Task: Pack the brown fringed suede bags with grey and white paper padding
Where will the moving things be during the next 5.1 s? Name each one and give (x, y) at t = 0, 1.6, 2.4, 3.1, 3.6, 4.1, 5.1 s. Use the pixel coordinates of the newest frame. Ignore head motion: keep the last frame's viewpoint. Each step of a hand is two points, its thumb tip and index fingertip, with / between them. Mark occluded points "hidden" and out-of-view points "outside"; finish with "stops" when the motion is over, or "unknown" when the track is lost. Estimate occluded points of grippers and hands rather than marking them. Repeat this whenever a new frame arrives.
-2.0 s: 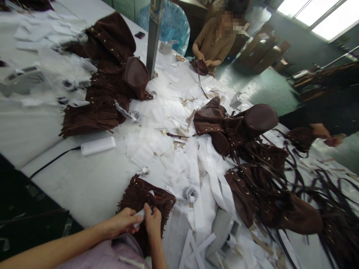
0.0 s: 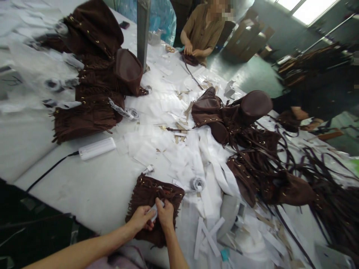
white folded paper wrap: (155, 210) (157, 215) (158, 215) (158, 213) (156, 212) (158, 211) (161, 217)
strip of clear tape: hidden (246, 245) (236, 257) hidden hidden hidden hidden
left hand: (157, 208)/(154, 214) (159, 218)/(154, 219) (160, 220)/(155, 221) (160, 214)/(155, 218) (159, 214)/(157, 216) (158, 216)/(156, 219) (162, 222)/(160, 224)
right hand: (158, 197)/(157, 201) (256, 257)/(250, 263) (239, 260)/(232, 263) (181, 228)/(177, 229) (158, 211)/(157, 216) (156, 210)/(158, 219) (162, 215)/(161, 223)

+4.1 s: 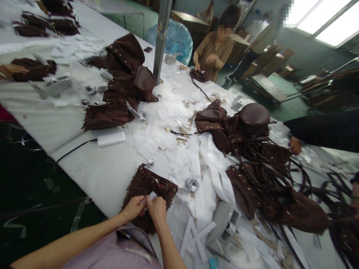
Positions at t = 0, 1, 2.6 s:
left hand: (150, 201)/(148, 205) (151, 203)/(150, 208) (150, 193)/(148, 204)
right hand: (149, 196)/(150, 205) (153, 199)/(151, 207) (158, 199)/(151, 205)

